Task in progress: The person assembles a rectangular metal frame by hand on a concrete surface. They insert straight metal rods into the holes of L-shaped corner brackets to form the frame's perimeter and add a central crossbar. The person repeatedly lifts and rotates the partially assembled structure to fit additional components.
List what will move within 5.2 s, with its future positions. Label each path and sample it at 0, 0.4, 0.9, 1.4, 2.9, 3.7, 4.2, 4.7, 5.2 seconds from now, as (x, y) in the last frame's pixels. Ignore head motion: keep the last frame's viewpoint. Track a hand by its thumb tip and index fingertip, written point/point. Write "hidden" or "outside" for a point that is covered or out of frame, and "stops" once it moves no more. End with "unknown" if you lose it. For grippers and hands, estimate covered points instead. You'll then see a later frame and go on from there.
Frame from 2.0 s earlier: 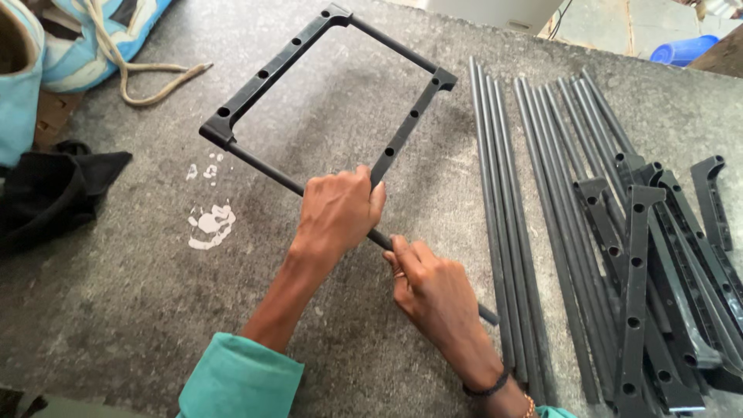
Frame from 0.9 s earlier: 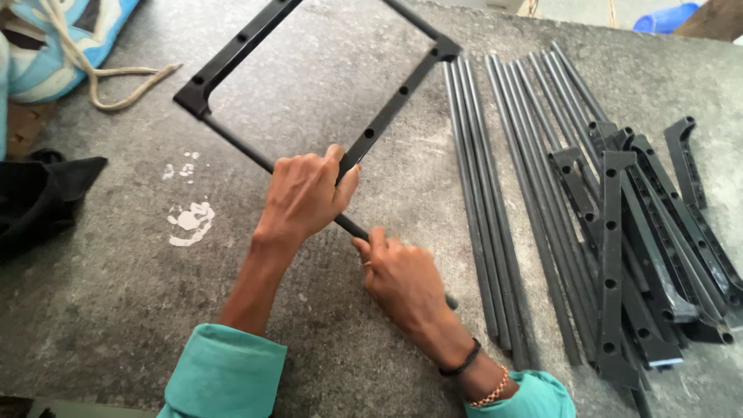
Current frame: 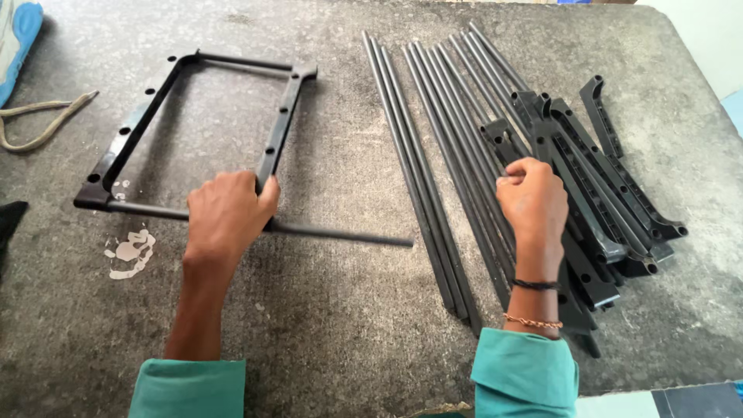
black rectangular rack frame: (276, 134) (290, 175) (294, 174) (291, 211) (281, 221) (232, 216) stops
short dark metal rod: (342, 236) (355, 285) (364, 326) (364, 326) (364, 326) (163, 336) (169, 328) stops
short dark metal rod: hidden hidden hidden hidden (405, 169) (384, 206) stops
long black bracket with holes: (555, 232) (561, 239) (566, 238) (572, 250) (543, 254) stops
left hand: (273, 187)/(256, 209) (303, 238)/(262, 234) (304, 201)/(277, 190) (298, 245)/(259, 173) (291, 184)/(286, 132) (309, 171)/(288, 162) (307, 166)/(293, 171) stops
right hand: (499, 178)/(508, 172) (532, 207)/(533, 194) (534, 233)/(537, 217) (531, 217)/(543, 195) (357, 165)/(351, 146) (344, 187)/(351, 167) (345, 187)/(356, 178) (344, 186)/(357, 174) (353, 171)/(339, 184)

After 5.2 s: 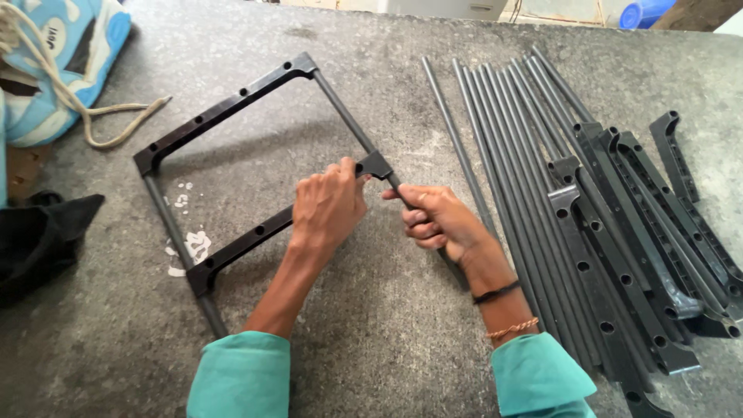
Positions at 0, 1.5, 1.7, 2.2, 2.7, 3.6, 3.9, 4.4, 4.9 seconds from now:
black rectangular rack frame: (282, 219) (290, 213) (296, 211) (303, 209) (271, 210) (325, 190) (280, 187) (253, 200) (249, 179)
short dark metal rod: (217, 323) (217, 311) (225, 310) (230, 305) (214, 292) (364, 299) (355, 272) (337, 281) (334, 258)
short dark metal rod: (427, 230) (428, 227) (428, 222) (433, 214) (410, 200) (426, 130) (355, 104) (333, 119) (322, 97)
short black L-shaped bracket: (673, 154) (673, 154) (673, 154) (673, 154) (673, 154) (671, 154) outside (451, 158) (413, 207)
left hand: (360, 177)/(346, 181) (360, 188)/(366, 166) (366, 179)/(364, 163) (371, 181)/(371, 163) (343, 182)/(321, 159) (318, 229)/(291, 240) (287, 221)/(263, 237) (354, 251)/(343, 225) (377, 259)/(373, 243)
right hand: (403, 189)/(386, 200) (421, 202)/(421, 232) (417, 218)/(426, 224) (429, 213)/(431, 236) (592, 326)/(621, 317) (660, 168)/(680, 176) (719, 146)/(723, 162) (458, 169)/(449, 167) (424, 230)/(416, 212)

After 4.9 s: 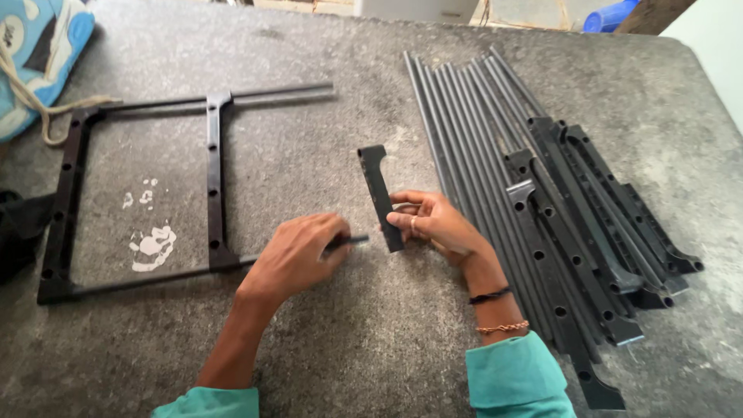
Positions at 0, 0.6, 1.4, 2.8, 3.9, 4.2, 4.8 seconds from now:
black rectangular rack frame: (214, 174) (209, 173) (207, 179) (193, 176) (242, 179) (241, 190) (226, 198)
short dark metal rod: (304, 251) (302, 243) (299, 252) (289, 248) (344, 251) (346, 257) (338, 258)
short dark metal rod: (282, 91) (273, 90) (273, 93) (254, 90) (298, 93) (291, 103) (279, 103)
short black L-shaped bracket: (380, 197) (384, 220) (387, 186) (348, 187) (391, 191) (388, 195) (382, 197)
left hand: (347, 251)/(343, 235) (345, 242)/(342, 227) (362, 248)/(354, 236) (351, 237)/(339, 240) (375, 245)/(354, 257) (378, 249)/(356, 258) (373, 248)/(359, 250)
right hand: (391, 220)/(384, 203) (402, 205)/(394, 197) (379, 220)/(385, 209) (375, 233)/(365, 208) (425, 219)/(414, 220) (416, 224)/(409, 228) (416, 219)/(406, 225)

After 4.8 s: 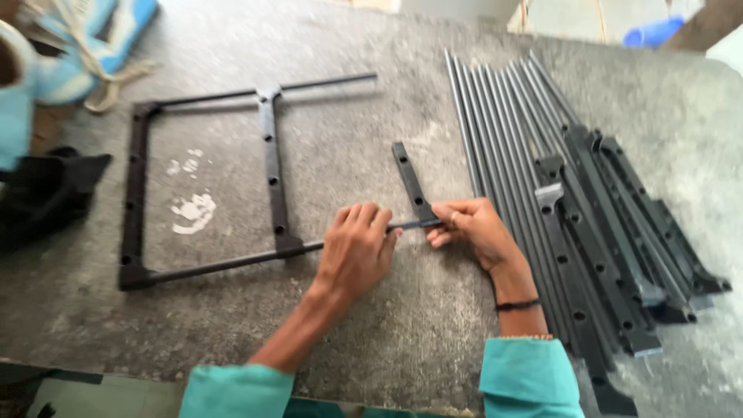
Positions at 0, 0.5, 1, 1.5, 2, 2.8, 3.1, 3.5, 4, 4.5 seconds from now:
black rectangular rack frame: (271, 165) (249, 157) outside (431, 116) (437, 117) (440, 119) (431, 104) (370, 119) (157, 84) (269, 151)
short dark metal rod: (363, 235) (331, 232) (217, 164) (286, 195) (283, 210) (278, 207) (252, 203) (252, 234) (218, 236) (299, 249)
short dark metal rod: (329, 81) (329, 92) outside (530, 164) (525, 171) (529, 176) (523, 165) (480, 156) (300, 25) (373, 106)
short black L-shaped bracket: (410, 183) (392, 194) (324, 167) (349, 214) (339, 221) (332, 218) (317, 215) (315, 242) (308, 210) (384, 229)
long gray metal rod: hidden hidden hidden hidden (318, 281) (318, 281) (318, 281) (318, 281) (413, 204) (477, 211)
left hand: (398, 228)/(384, 229) (239, 209)/(252, 205) outside/(153, 9) (288, 79)/(281, 136) (287, 77)/(279, 139) (282, 76)/(274, 137) (261, 57)/(258, 123) (220, 105)/(213, 148) (74, 172)/(132, 186) (210, 208)/(247, 219)
right hand: (439, 208)/(429, 213) (416, 224)/(407, 228) (477, 184)/(464, 194) (480, 205)/(477, 212) (380, 206)/(398, 161) (313, 228)/(322, 192) (319, 238)/(324, 205) (344, 284)/(350, 268) (406, 255)/(417, 242) (535, 302)/(546, 295)

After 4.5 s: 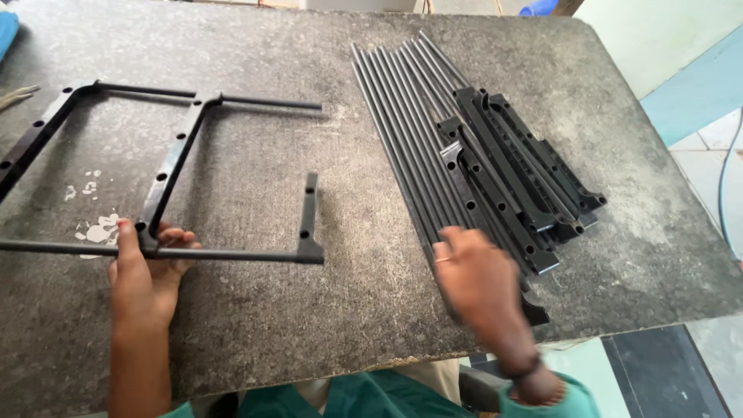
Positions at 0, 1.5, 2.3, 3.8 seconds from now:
black rectangular rack frame: (172, 160) (191, 182) (191, 182) (192, 207)
short dark metal rod: (229, 253) (272, 265) (272, 265) (258, 321)
short dark metal rod: (272, 102) (270, 106) (270, 106) (293, 142)
short black L-shaped bracket: (309, 217) (331, 216) (331, 216) (319, 283)
short black L-shaped bracket: (571, 175) (571, 175) (556, 170) (362, 171)
left hand: (118, 227)/(163, 232) (265, 268)/(265, 275) (323, 173)/(323, 162) (333, 165)/(332, 152)
right hand: (442, 245)/(451, 238) (490, 212)/(497, 189) (561, 186)/(576, 180) (351, 134)/(348, 120)

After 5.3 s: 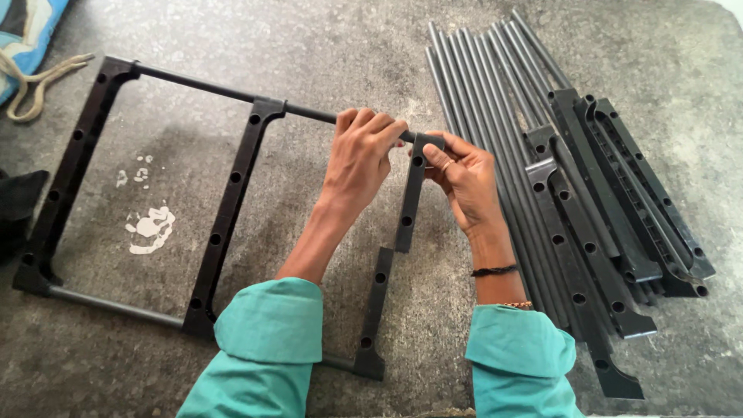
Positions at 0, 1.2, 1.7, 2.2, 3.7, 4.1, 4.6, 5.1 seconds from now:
black rectangular rack frame: (228, 209) (217, 219) (227, 220) (223, 215) (233, 187) (302, 137) (248, 213) (248, 152)
short dark metal rod: (327, 360) (290, 368) (277, 368) (277, 358) outside outside (55, 362) (59, 323)
short dark metal rod: (351, 122) (335, 138) (348, 141) (342, 132) (410, 175) (518, 255) (418, 261) (417, 223)
short black L-shaped bracket: (375, 311) (358, 316) (377, 328) (375, 319) (338, 395) (182, 405) (173, 346) (183, 314)
short black L-shaped bracket: (412, 192) (393, 204) (403, 205) (399, 195) (431, 316) outside (302, 373) (308, 332)
left hand: (388, 141)/(404, 126) (381, 178)/(358, 171) (399, 281)/(381, 275) (403, 263)/(375, 267) (147, 343)/(143, 300) unknown
right hand: (428, 146)/(420, 138) (390, 184)/(412, 139) (403, 177)/(419, 140) (390, 185)/(407, 160) (445, 197)/(428, 181) (513, 184)/(532, 161) (476, 189)/(453, 225) (468, 164)/(459, 141)

